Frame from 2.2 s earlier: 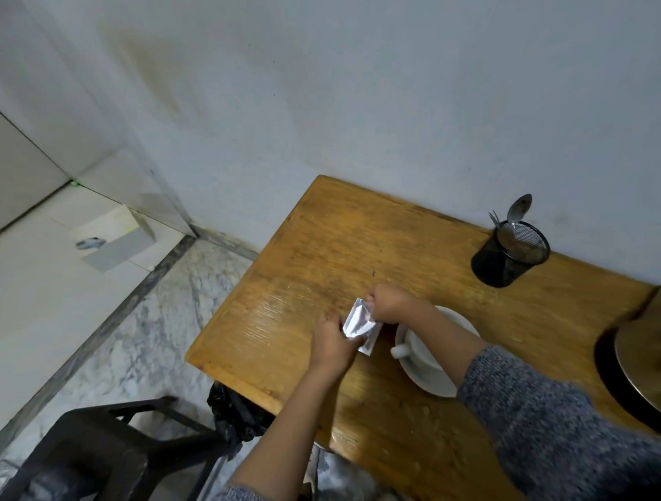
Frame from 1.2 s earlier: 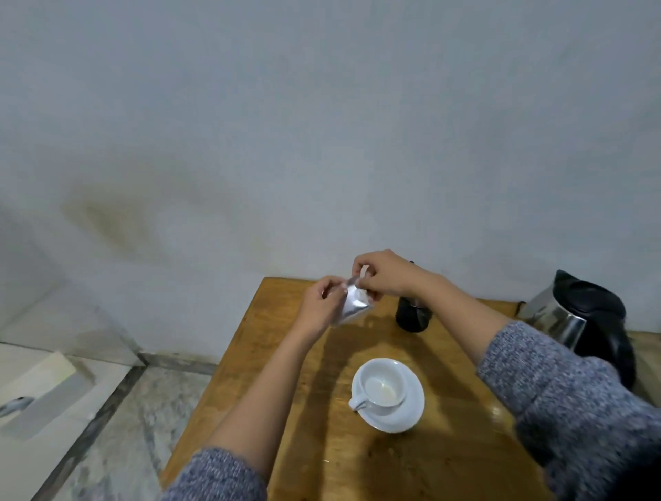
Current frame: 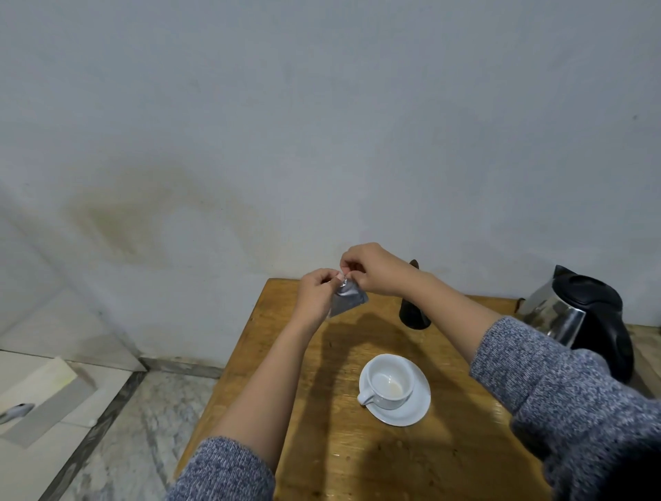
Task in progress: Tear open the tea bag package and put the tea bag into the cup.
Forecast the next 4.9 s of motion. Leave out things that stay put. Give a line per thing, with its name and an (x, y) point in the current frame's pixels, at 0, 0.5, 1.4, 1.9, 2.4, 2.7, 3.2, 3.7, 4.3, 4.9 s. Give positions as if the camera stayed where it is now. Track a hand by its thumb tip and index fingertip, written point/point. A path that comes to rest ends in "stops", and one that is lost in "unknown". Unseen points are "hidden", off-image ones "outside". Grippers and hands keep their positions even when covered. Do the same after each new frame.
silver foil tea packet: (347, 297) (310, 291) (256, 315) (254, 330) (329, 295) (400, 300) (412, 362) (397, 363) (392, 365) (389, 362)
narrow silver foil strip: hidden hidden (306, 369) (304, 395) stops
left hand: (342, 274)/(347, 281) (300, 269)/(310, 271) (242, 301)/(249, 303) (241, 316)/(247, 316) (316, 282)/(321, 281) (385, 299)/(382, 293) (401, 360)/(407, 336) (388, 360)/(391, 358) (384, 362)/(384, 359) (378, 358)/(378, 355)
right hand: (355, 275)/(351, 280) (331, 290)/(324, 293) (321, 351)/(311, 355) (310, 380)/(300, 379) (323, 314)/(327, 309) (405, 305)/(405, 300) (415, 358)/(415, 353) (408, 356)/(401, 354) (402, 357)/(401, 360) (404, 361)/(407, 364)

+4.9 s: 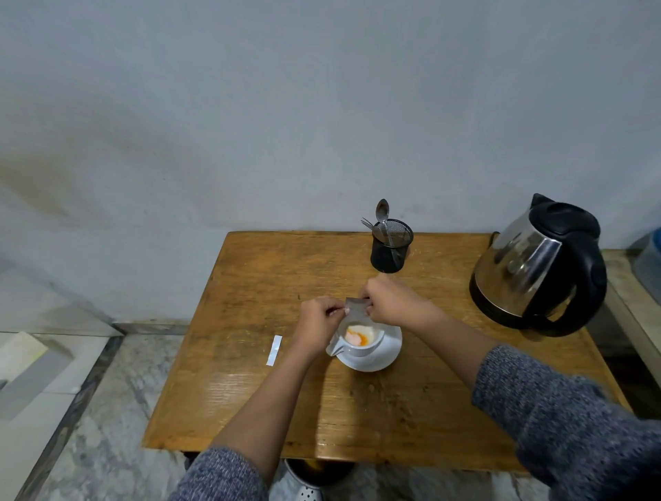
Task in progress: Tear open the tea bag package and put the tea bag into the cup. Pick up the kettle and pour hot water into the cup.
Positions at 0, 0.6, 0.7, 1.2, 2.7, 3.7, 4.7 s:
silver foil tea packet: (356, 312) (353, 312) (353, 312) (305, 308) (274, 368) stops
steel electric kettle with black handle: (536, 267) (536, 267) (536, 267) (536, 267) (536, 267) (535, 266) (481, 259)
left hand: (344, 309)/(345, 305) (340, 308)/(342, 305) (340, 308)/(342, 305) (295, 316)/(294, 321) (333, 341)/(342, 335) (345, 333)/(349, 324) (340, 339)/(339, 330)
right hand: (372, 310)/(375, 313) (360, 311)/(374, 316) (359, 311)/(374, 313) (320, 305)/(324, 294) (568, 228)/(563, 213) (604, 291)/(574, 289) (563, 197)/(546, 237)

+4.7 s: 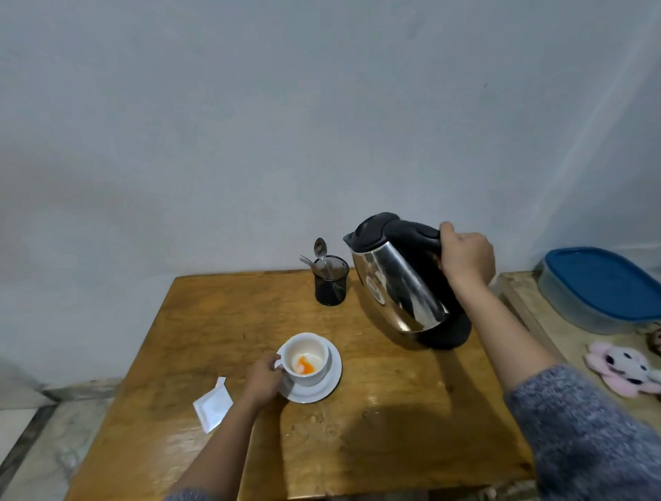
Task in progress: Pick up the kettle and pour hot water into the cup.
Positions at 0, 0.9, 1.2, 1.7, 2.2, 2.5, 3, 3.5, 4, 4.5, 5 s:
steel electric kettle with black handle: (403, 277) (373, 319) (369, 321) (375, 322) (377, 322) (377, 323) (378, 325) (374, 326) (374, 321) stops
right hand: (448, 220)/(441, 253) (349, 257)/(365, 273) (341, 259)/(358, 275) (348, 259)/(364, 275) (348, 259)/(364, 274) (348, 260)/(364, 275) (348, 262)/(364, 276) (345, 263)/(361, 278) stops

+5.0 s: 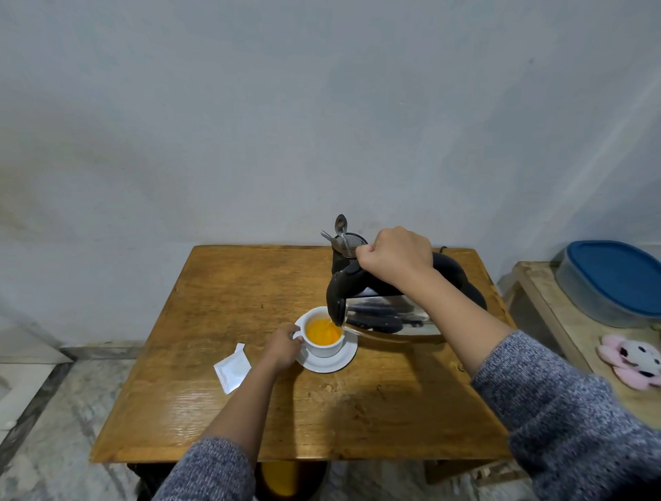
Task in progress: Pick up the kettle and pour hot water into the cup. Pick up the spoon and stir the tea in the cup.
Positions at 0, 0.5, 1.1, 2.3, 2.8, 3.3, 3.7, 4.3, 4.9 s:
steel electric kettle with black handle: (395, 304) (391, 304) (392, 301) (442, 284) (479, 270) (470, 269) stops
right hand: (368, 241)/(383, 259) (365, 242)/(380, 259) (362, 241)/(377, 258) (517, 254)/(504, 270) (558, 276)/(536, 281) (542, 279)/(525, 282) (540, 278)/(524, 288) (412, 230)/(406, 230) (352, 248)/(352, 250)

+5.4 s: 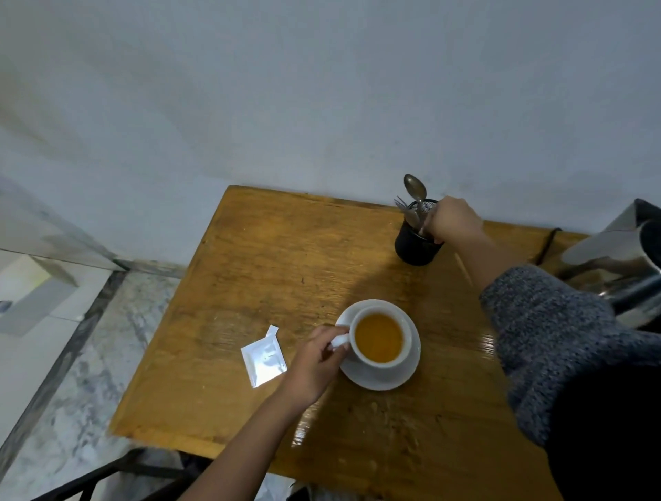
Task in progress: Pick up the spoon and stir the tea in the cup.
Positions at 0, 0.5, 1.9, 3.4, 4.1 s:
metal spoon: (420, 207) (468, 101) (393, 350) (381, 343) (380, 342)
right hand: (429, 230)/(432, 229) (490, 138)/(481, 140) (386, 337)/(388, 343) (375, 330)/(374, 341) (374, 331)/(373, 338)

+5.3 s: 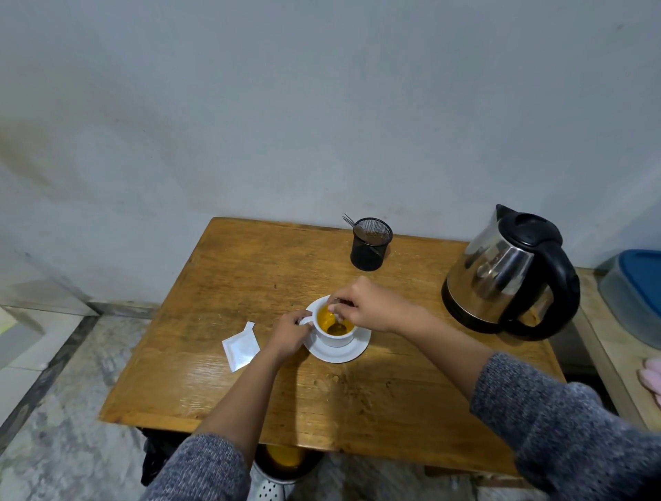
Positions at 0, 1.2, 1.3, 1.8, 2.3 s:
metal spoon: (339, 315) (352, 290) (362, 294) (404, 305) (393, 329)
right hand: (331, 304)/(332, 313) (367, 275)/(363, 280) (381, 266)/(374, 274) (435, 325)/(431, 321) (400, 367)/(405, 349)

